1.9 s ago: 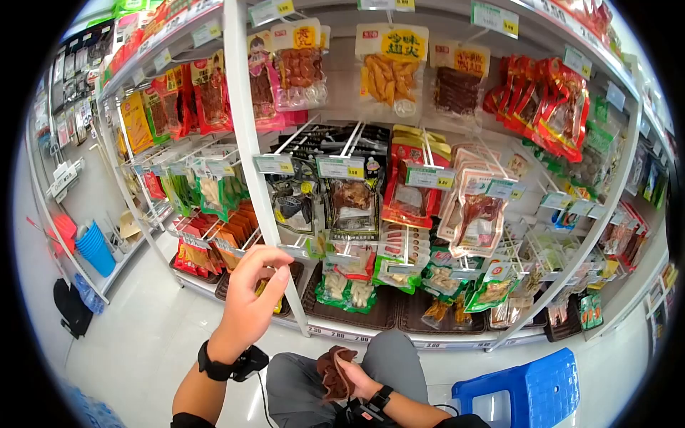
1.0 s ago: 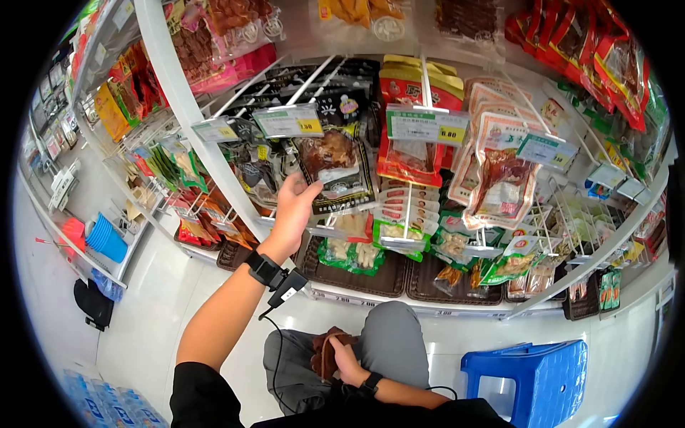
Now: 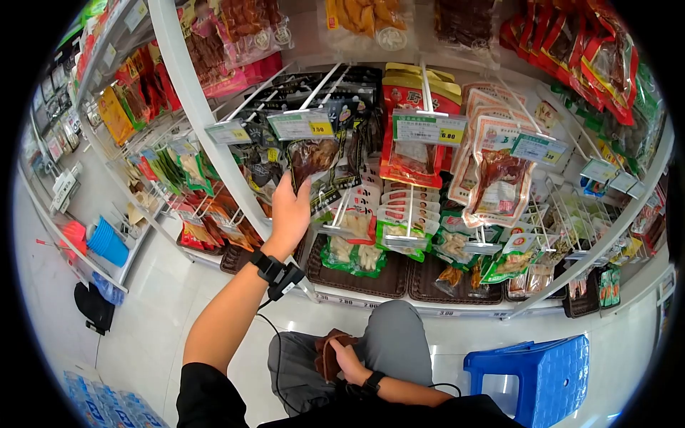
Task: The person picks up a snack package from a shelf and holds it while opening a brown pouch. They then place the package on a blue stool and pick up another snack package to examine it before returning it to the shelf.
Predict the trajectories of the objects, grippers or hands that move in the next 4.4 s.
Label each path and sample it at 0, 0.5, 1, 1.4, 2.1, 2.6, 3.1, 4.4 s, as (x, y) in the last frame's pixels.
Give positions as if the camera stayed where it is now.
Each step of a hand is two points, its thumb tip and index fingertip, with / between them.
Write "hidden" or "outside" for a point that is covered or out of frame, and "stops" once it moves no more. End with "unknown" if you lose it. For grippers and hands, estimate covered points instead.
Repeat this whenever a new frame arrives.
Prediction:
brown cloth: (331, 354) (331, 355) (332, 355) (344, 307) (238, 346) (253, 332) (256, 326) (250, 348)
black snack package with brown meat: (317, 163) (298, 174) (282, 225) (237, 330) (214, 339) (233, 337) (203, 355) (221, 336)
left hand: (309, 175)/(299, 171) (286, 194)/(274, 180) (255, 236)/(259, 210) (238, 346)/(239, 320) (221, 359)/(225, 343) (237, 358)/(231, 344) (176, 359)/(183, 345) (235, 357)/(240, 333)
right hand: (330, 337)/(324, 338) (330, 337)/(325, 340) (330, 338)/(324, 338) (352, 314)/(340, 306) (234, 360)/(226, 334) (243, 347)/(241, 330) (258, 310)/(246, 303) (243, 365)/(227, 339)

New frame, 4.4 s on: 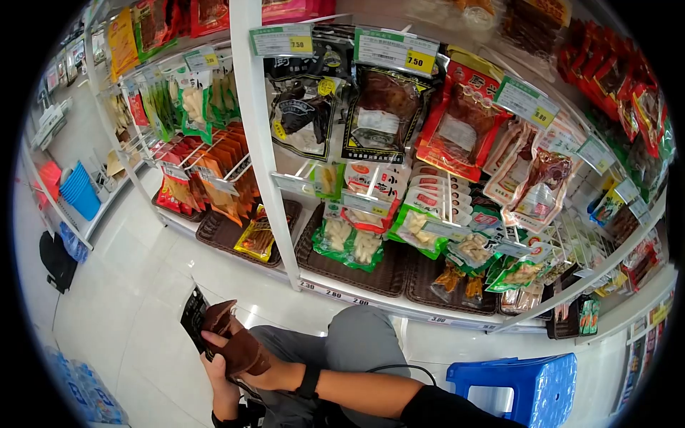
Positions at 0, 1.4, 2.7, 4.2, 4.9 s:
brown cloth: (236, 342) (254, 314) (229, 351) (253, 316) (265, 332)
black snack package with brown meat: (199, 323) (226, 341) (187, 323) (245, 354) (251, 351)
left hand: (217, 355)/(221, 320) (190, 335)/(166, 312) (173, 350)/(189, 323) (258, 362)/(231, 337) (279, 370)/(239, 337)
right hand: (224, 363)/(206, 328) (232, 328)/(228, 305) (222, 375)/(207, 332) (245, 329)/(239, 316) (246, 339)/(245, 314)

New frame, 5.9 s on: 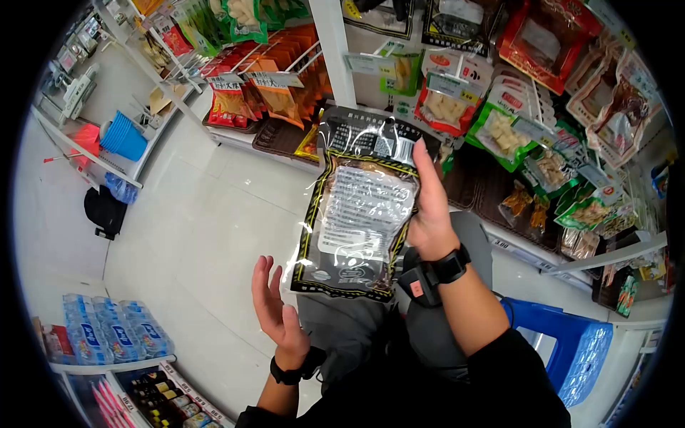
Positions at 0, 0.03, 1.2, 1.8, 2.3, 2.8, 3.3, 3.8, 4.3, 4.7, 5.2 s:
brown cloth: (430, 148) (432, 147) (370, 197) (374, 198) (390, 197) (408, 190) (385, 208) (389, 214) (385, 216) (382, 217) (349, 221)
black snack package with brown meat: (359, 205) (360, 206) (326, 229) (293, 249) (317, 249) (334, 244) (316, 248) (319, 249) (318, 253) (312, 251) (311, 245)
left hand: (287, 303)/(258, 263) (287, 305)/(258, 264) (361, 252)/(321, 196) (228, 257)/(315, 204) (253, 257)/(297, 231) (286, 256)/(316, 238) (299, 261)/(296, 237) (311, 267)/(299, 243) (319, 275)/(310, 252) (311, 270)/(303, 250) (264, 191)/(257, 153)
right hand: (417, 138)/(379, 138) (419, 138)/(380, 137) (380, 178)/(355, 162) (376, 172)/(352, 169) (374, 170)/(351, 166) (390, 168)/(369, 160) (355, 208)/(338, 181) (340, 235)/(329, 200) unknown

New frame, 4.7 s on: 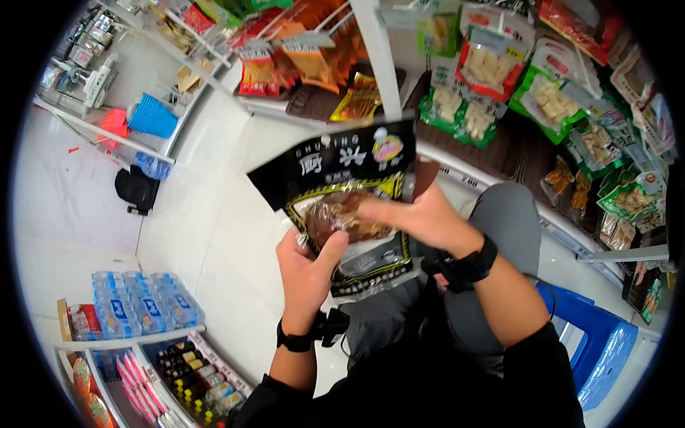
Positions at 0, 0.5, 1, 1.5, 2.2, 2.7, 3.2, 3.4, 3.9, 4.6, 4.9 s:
brown cloth: (425, 177) (388, 184) (404, 159) (400, 146) hidden hidden hidden hidden hidden (455, 153) (454, 170)
black snack package with brown meat: (345, 214) (346, 210) (353, 172) (351, 180) (342, 211) (340, 211) (344, 213) (346, 212) (368, 192) (404, 159) (401, 181)
left hand: (343, 235)/(335, 214) (288, 144)/(280, 103) outside outside outside outside outside outside outside (387, 169)/(362, 139) (401, 202)/(360, 154)
right hand: (360, 208)/(360, 162) (341, 197)/(353, 177) (358, 149)/(363, 138) (358, 147)/(363, 142) (345, 158)/(352, 159) (346, 161)/(350, 157) (356, 162)/(360, 159) (359, 164)/(363, 161) unknown

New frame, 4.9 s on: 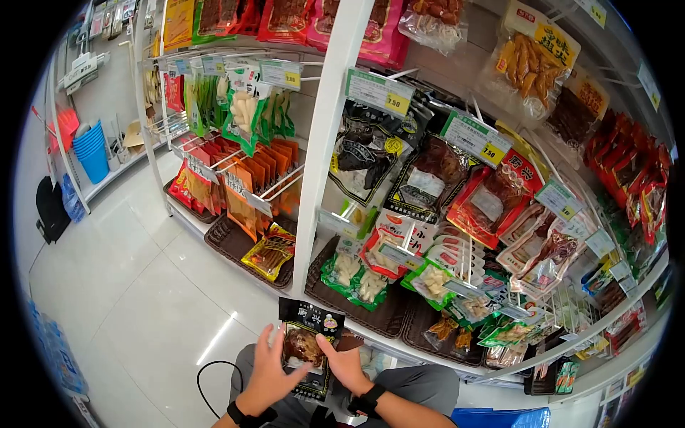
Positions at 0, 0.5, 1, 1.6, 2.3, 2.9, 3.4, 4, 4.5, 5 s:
brown cloth: (349, 342) (312, 354) (342, 380) (378, 406) (471, 420) (475, 403) (411, 405) (430, 423) outside outside
black snack package with brown meat: (306, 348) (297, 355) (303, 371) (336, 399) (460, 390) (455, 405) (392, 379) (388, 378) (432, 410) outside
left hand: (306, 363)/(276, 322) (312, 364)/(294, 339) (326, 395)/(293, 362) (301, 392)/(330, 393) (457, 406)/(451, 370) (448, 427)/(453, 384) (388, 405)/(413, 375) (365, 365)/(409, 353) (422, 383)/(442, 394) (457, 413)/(461, 422)
right hand: (318, 334)/(321, 330) (309, 357)/(300, 341) (315, 371)/(290, 369) (389, 388)/(372, 385) (452, 418)/(470, 394) (457, 398)/(457, 387) (393, 414)/(406, 387) (423, 427)/(424, 414) outside outside

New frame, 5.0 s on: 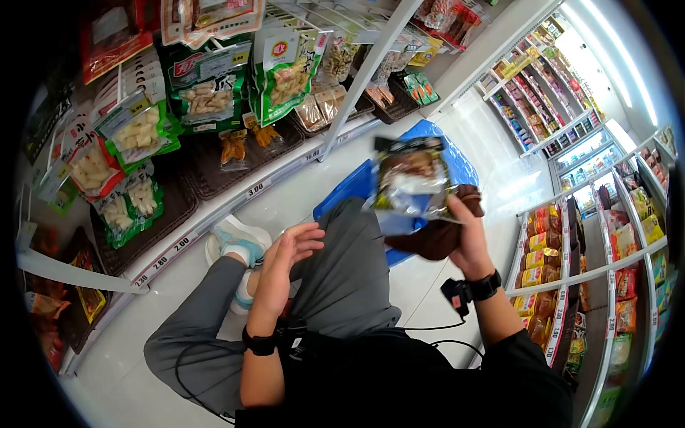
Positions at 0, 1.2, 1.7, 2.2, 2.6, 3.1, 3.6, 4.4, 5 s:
brown cloth: (441, 230) (401, 270) (312, 290) (317, 290) (317, 293) (329, 282) (358, 219) (222, 274) (270, 240)
black snack package with brown meat: (411, 184) (446, 176) stops
black snack package with brown meat: hidden hidden hidden hidden hidden (106, 255) (247, 257) (231, 273) (268, 272)
left hand: (284, 228)/(316, 225) (99, 214)/(111, 184) unknown
right hand: (451, 196)/(449, 186) (426, 230)/(399, 223) (319, 263)/(294, 266) (322, 263)/(297, 268) (323, 264)/(299, 269) (342, 252)/(315, 250) (342, 204)/(331, 183) (244, 273)/(215, 252) (275, 242)/(269, 221)

